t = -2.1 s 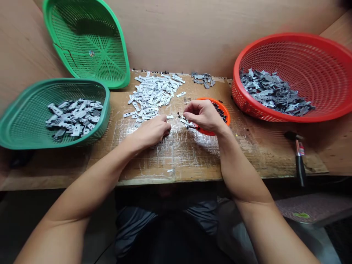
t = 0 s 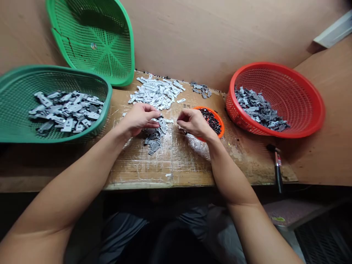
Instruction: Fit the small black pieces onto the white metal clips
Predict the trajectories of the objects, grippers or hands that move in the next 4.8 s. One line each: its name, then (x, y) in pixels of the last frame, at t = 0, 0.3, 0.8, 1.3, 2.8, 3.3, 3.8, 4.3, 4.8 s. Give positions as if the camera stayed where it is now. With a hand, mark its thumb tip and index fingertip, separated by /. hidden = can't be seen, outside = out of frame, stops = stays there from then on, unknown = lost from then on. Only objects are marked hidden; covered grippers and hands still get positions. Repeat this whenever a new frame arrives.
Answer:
white metal clip: hidden hidden hidden hidden (184, 128) (161, 118) stops
left hand: (165, 116)/(158, 116) (164, 117)/(158, 117) (163, 116)/(158, 117) (163, 116)/(157, 115) (154, 108)/(147, 105) (161, 113)/(154, 112) stops
right hand: (179, 122)/(179, 124) (168, 125)/(173, 128) (158, 125)/(170, 132) (172, 118)/(176, 125) (186, 131)/(195, 135) (162, 118)/(163, 127) (160, 117)/(162, 128) (160, 116)/(162, 127) (160, 119)/(165, 130)

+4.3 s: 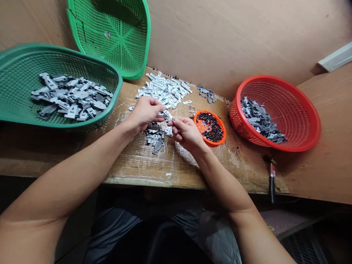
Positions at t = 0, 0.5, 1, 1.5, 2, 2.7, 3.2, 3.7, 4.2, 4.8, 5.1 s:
gray metal clip: hidden hidden hidden hidden hidden (171, 123) (160, 114) (167, 122) (169, 122) (167, 120) (167, 119)
left hand: (168, 110)/(163, 109) (167, 110)/(163, 109) (176, 119)/(168, 120) (180, 115)/(170, 115) unknown
right hand: (169, 114)/(168, 125) (168, 116)/(170, 129) (167, 119)/(171, 128) (179, 116)/(177, 120) (200, 123)/(195, 124) (199, 120)/(197, 120) (180, 120)/(178, 122) (174, 126)/(174, 129) (171, 126)/(173, 128) (198, 129)/(199, 133) (203, 123)/(200, 126)

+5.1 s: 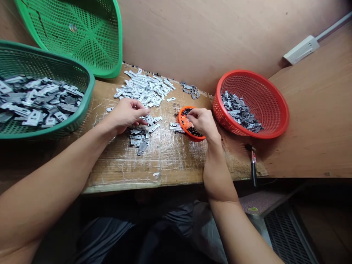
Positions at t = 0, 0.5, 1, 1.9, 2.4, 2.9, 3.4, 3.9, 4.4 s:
gray metal clip: (149, 120) (148, 120) (147, 120) hidden hidden hidden hidden (153, 124) (154, 124)
left hand: (154, 115)/(145, 114) (151, 115)/(145, 114) (151, 114)/(144, 114) (142, 101)/(133, 100) (141, 100)/(133, 98) (142, 103)/(132, 101) (142, 103)/(132, 101) (155, 119)/(150, 119) (155, 118)/(149, 118)
right hand: (187, 120)/(184, 124) (177, 114)/(174, 119) (164, 113)/(166, 116) (150, 135)/(142, 137) (143, 134)/(144, 137) (146, 131)/(144, 134) (145, 127)/(145, 130) (149, 117)/(155, 122) (151, 116)/(156, 121)

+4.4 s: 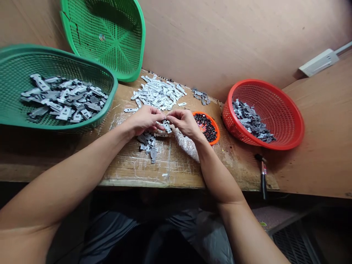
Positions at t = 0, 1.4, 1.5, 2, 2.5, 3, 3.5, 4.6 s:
gray metal clip: (167, 125) (158, 116) (158, 116) (158, 116) (159, 117) (159, 114) (166, 115) (169, 122)
white metal clip: hidden (163, 116) (162, 116) (161, 117) (161, 119) (162, 119) (168, 116) (170, 123)
left hand: (168, 120)/(163, 119) (163, 112)/(156, 112) (163, 112)/(156, 112) (163, 112)/(156, 112) (165, 115)/(156, 111) (166, 120)/(163, 116) (173, 114)/(166, 116) (167, 122)/(168, 125)
right hand: (165, 117)/(168, 122) (164, 116)/(169, 118) (164, 116)/(169, 118) (162, 116)/(168, 119) (160, 119)/(169, 122) (159, 120)/(163, 126) (166, 118)/(167, 122) (170, 123)/(174, 130)

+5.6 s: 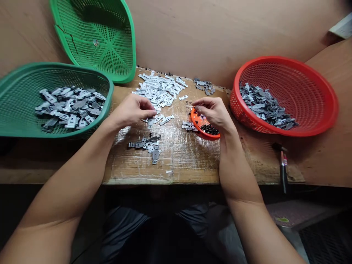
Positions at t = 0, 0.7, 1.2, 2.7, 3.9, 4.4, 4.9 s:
gray metal clip: (152, 119) (163, 121) (147, 111) (166, 125) (148, 113) (154, 114) (155, 114)
white metal clip: hidden hidden hidden hidden (167, 122) (160, 115) (157, 115)
left hand: (157, 117)/(154, 117) (166, 115)/(159, 115) (153, 105)/(145, 103) (167, 118)/(161, 118) (151, 106)/(144, 103) (156, 109)/(149, 108) (158, 110)/(151, 109)
right hand: (194, 108)/(191, 108) (168, 125)/(170, 125) (164, 130)/(163, 134) (163, 118)/(165, 120) (172, 121)/(174, 124) (164, 120)/(170, 123) (157, 120)/(163, 123)

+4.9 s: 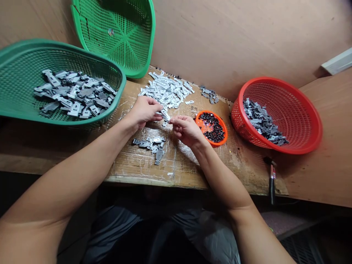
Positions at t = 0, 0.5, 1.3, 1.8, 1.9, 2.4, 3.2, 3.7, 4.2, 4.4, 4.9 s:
gray metal clip: (163, 114) (164, 114) (170, 114) (176, 120) (177, 122) (177, 124) hidden hidden hidden hidden hidden
white metal clip: (166, 115) (166, 116) (172, 116) (177, 118) (178, 121) (178, 125) hidden hidden hidden hidden hidden
gray metal clip: hidden hidden hidden hidden hidden hidden (159, 140) (169, 121) (173, 119) (169, 120) (171, 117)
left hand: (167, 110)/(161, 108) (170, 112)/(159, 106) (179, 111)/(170, 115) (175, 126)/(172, 128) (175, 127)/(172, 129) (176, 125)/(174, 129) (156, 145)/(157, 140) (170, 125)/(168, 125) (172, 121)/(170, 116) (169, 119)/(168, 109) (175, 120)/(171, 109)
right hand: (166, 120)/(170, 123) (164, 119)/(173, 125) (172, 118)/(174, 124) (174, 123)/(177, 128) (175, 125)/(178, 130) (176, 125)/(182, 132) (201, 123)/(197, 125) (211, 123)/(209, 124) (202, 122)/(203, 123) (198, 119)/(198, 120) (187, 125)/(186, 123)

